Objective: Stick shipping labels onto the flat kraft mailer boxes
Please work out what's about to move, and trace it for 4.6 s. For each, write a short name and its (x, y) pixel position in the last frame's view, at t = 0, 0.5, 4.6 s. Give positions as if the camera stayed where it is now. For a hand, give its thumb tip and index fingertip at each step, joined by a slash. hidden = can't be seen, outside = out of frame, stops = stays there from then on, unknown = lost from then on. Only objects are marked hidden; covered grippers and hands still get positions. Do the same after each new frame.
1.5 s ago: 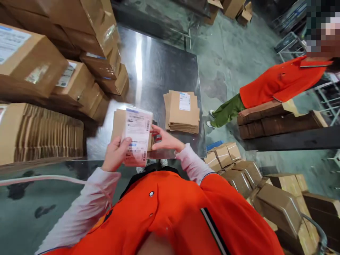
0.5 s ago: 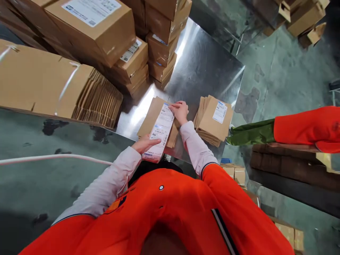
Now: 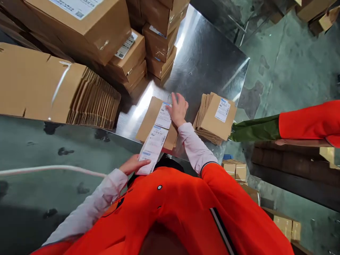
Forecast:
strip of white shipping labels: (156, 139) hidden (160, 132)
flat kraft mailer box: (157, 124) (163, 124) (220, 118)
right hand: (164, 106)/(170, 97) (170, 130)/(177, 123) (180, 161)/(194, 124)

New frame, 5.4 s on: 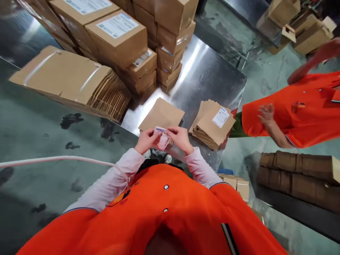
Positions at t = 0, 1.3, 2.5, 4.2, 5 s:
strip of white shipping labels: (162, 137) (161, 126) (156, 109) (160, 125) (143, 149)
flat kraft mailer box: (162, 119) (162, 119) hidden (219, 120) (219, 120)
left hand: (164, 132)/(161, 134) (161, 134)/(161, 132) (156, 119)/(150, 117) (161, 133)/(160, 131) (139, 161)/(139, 158)
right hand: (164, 132)/(163, 130) (172, 107)/(175, 106) unknown

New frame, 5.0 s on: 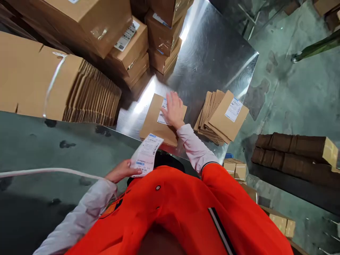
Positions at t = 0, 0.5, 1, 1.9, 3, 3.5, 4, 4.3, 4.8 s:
strip of white shipping labels: (146, 154) (157, 115) (165, 122) (160, 136) (159, 127) (150, 122) (134, 113) (161, 129) (165, 141)
flat kraft mailer box: (163, 120) (168, 121) (230, 115) (230, 115) (230, 115) (230, 115) (230, 115) hidden hidden
flat kraft mailer box: hidden hidden (162, 119) (162, 119) (166, 129) (142, 129) (184, 109) (229, 118) (229, 118)
left hand: (144, 170)/(143, 164) (157, 113)/(156, 113) (163, 141)/(155, 138) (165, 140)/(163, 136) (155, 121)/(156, 122) unknown
right hand: (161, 107)/(165, 96) (176, 127)/(181, 123) (191, 136)/(193, 125) (171, 105)/(172, 105) (175, 132)/(184, 128) (167, 132)/(170, 128) (206, 121)/(204, 118) (209, 126)/(213, 120) (168, 136)/(168, 132)

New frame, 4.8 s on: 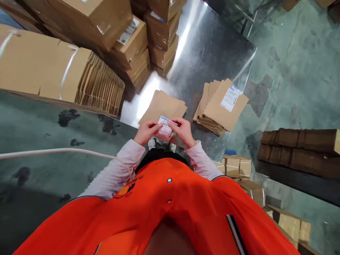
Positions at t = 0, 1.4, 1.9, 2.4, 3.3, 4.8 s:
strip of white shipping labels: (165, 128) (146, 125) (151, 117) (158, 107) (164, 121) (147, 89)
flat kraft mailer box: (163, 113) (163, 113) (164, 109) (229, 103) stops
flat kraft mailer box: hidden hidden hidden (163, 115) (163, 115) (195, 96)
left hand: (165, 125)/(161, 126) (140, 137)/(137, 138) unknown
right hand: (167, 123)/(167, 120) (156, 111)/(160, 100) (172, 120)/(179, 113) (190, 116)/(192, 116) (169, 103)/(171, 103) (212, 113)/(214, 107)

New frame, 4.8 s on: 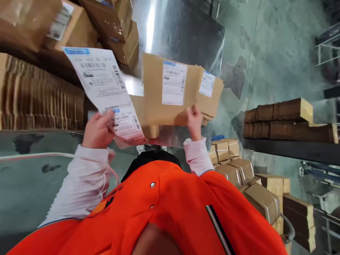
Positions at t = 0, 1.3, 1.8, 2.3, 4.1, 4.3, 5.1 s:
strip of white shipping labels: (106, 94) (140, 125) (140, 129) (120, 120) (126, 119) (122, 113) (152, 124)
flat kraft mailer box: (170, 91) (207, 94) (207, 94) (207, 94) (207, 94) (207, 94) hidden
flat kraft mailer box: (142, 119) (142, 119) (142, 119) (142, 119) (141, 120) (142, 114) (211, 95)
left hand: (117, 111)/(117, 111) (143, 131)/(142, 129) (143, 144)/(142, 142) (117, 119)/(122, 122) (125, 116)/(127, 119) (124, 111)/(125, 115) (148, 135)/(145, 127)
right hand: (190, 106)/(191, 100) (142, 100)/(144, 100) (143, 98)/(146, 94) (132, 118)/(128, 105) (151, 123)/(150, 117) (156, 120)/(161, 108) (147, 128)/(146, 124)

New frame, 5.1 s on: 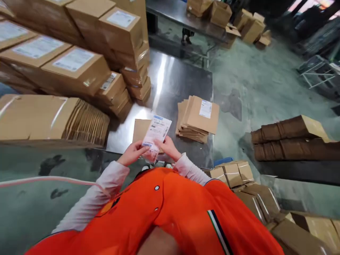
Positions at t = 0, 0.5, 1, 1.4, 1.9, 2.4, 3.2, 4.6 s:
strip of white shipping labels: (155, 137) (151, 148) (149, 143) (150, 145) (136, 138) (140, 142) (146, 149) (134, 144)
flat kraft mailer box: (147, 135) (147, 135) (147, 135) (147, 135) (149, 136) (193, 108) (202, 114) (202, 114)
left hand: (151, 145)/(150, 141) (150, 143)/(147, 150) (152, 146)/(151, 146) (153, 155)/(153, 154) (134, 142)/(134, 148) unknown
right hand: (151, 141)/(151, 139) (151, 141)/(150, 141) (150, 123)/(151, 122) (151, 122)/(153, 119) (156, 134)/(159, 128) (200, 117)/(202, 115) (147, 142)/(146, 142) (148, 133)/(148, 126)

